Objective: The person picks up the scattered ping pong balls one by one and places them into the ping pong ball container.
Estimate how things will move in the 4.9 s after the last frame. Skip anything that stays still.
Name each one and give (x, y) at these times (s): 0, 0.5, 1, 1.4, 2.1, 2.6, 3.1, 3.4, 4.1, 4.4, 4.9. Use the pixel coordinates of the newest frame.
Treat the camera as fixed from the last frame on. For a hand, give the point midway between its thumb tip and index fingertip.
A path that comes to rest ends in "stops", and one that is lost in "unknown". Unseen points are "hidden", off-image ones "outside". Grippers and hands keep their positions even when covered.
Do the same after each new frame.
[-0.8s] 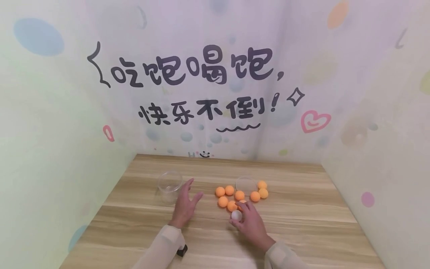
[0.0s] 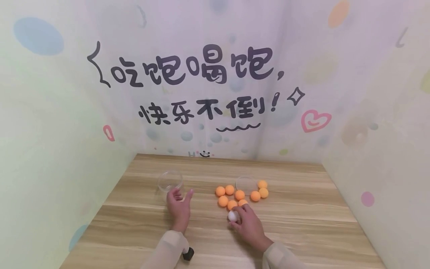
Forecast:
clear plastic container: (171, 185) (171, 185) (171, 185) (171, 185) (170, 186) (170, 185) (171, 186) (171, 187) (174, 187) (176, 189) (180, 190)
white ping pong ball: (233, 216) (233, 216) (233, 217) (234, 216) (232, 213) (232, 210) (231, 208) (231, 207) (226, 203) (224, 202) (222, 202)
left hand: (185, 190) (175, 191) (164, 187) (164, 185) (166, 182) (167, 181) (168, 180) (168, 180) (172, 183) (175, 184) (179, 184)
right hand: (230, 217) (230, 217) (230, 217) (231, 217) (229, 213) (228, 210) (229, 206) (228, 205) (223, 202) (222, 201) (219, 201)

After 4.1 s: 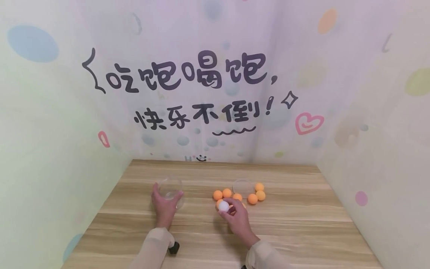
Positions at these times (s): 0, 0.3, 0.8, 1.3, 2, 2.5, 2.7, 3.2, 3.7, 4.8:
clear plastic container: (171, 192) (173, 193) (177, 194) (180, 196) (185, 199) (187, 199) (188, 201) (191, 201) (192, 202) (194, 204)
white ping pong ball: (224, 206) (222, 205) (220, 205) (218, 205) (216, 203) (213, 201) (212, 201) (209, 198) (207, 198) (203, 198)
left hand: (169, 188) (172, 188) (176, 189) (179, 190) (185, 193) (186, 194) (186, 195) (189, 196) (190, 197) (191, 198)
right hand: (220, 205) (219, 204) (217, 204) (215, 204) (213, 202) (211, 200) (210, 200) (206, 198) (204, 198) (200, 198)

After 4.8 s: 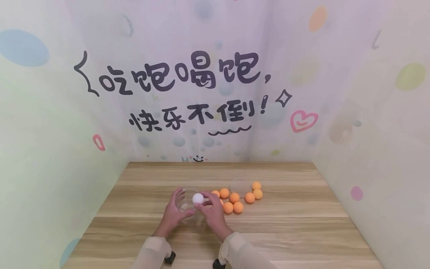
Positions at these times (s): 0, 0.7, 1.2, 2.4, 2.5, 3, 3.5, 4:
white ping pong ball: (198, 199) (195, 198) (195, 200) (191, 215) stops
right hand: (197, 199) (194, 198) (194, 200) (200, 205) (200, 206) (203, 207) (208, 205) (209, 205)

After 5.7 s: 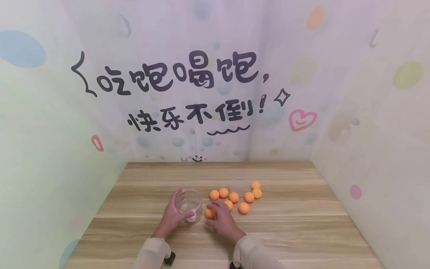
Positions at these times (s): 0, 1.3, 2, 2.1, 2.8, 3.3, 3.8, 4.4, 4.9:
orange ping pong ball: (210, 213) (210, 217) (209, 215) (208, 214) (210, 210) (209, 207) (208, 205) (206, 202) (203, 201)
right hand: (205, 213) (206, 217) (206, 214) (205, 213) (206, 208) (206, 205) (205, 202) (202, 201) (201, 200)

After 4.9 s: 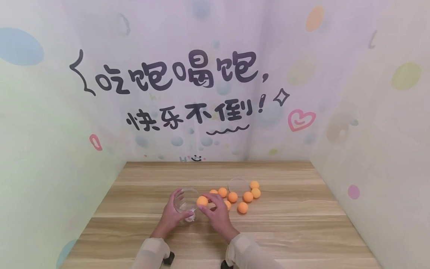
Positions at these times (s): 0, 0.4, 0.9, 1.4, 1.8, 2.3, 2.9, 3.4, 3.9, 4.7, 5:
orange ping pong ball: (202, 201) (200, 200) (198, 199) (195, 198) (194, 197) (193, 198) (182, 207) stops
right hand: (200, 200) (198, 198) (196, 197) (194, 197) (192, 197) (192, 198) (195, 201) (198, 204) (202, 208) (209, 206) (211, 205)

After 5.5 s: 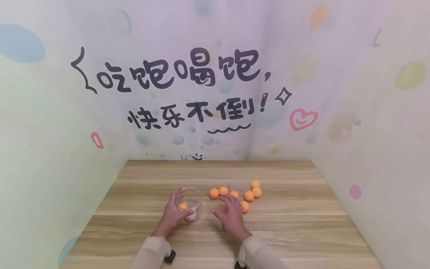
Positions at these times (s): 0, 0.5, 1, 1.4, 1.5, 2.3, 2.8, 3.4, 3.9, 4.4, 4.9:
orange ping pong ball: (226, 205) (226, 205) (223, 210) (221, 211) (221, 210) (220, 209) (219, 208) (217, 207) (213, 206) (209, 204) (204, 204)
right hand: (214, 203) (215, 205) (214, 208) (213, 210) (213, 210) (213, 209) (212, 208) (213, 207) (210, 205) (207, 203) (202, 204)

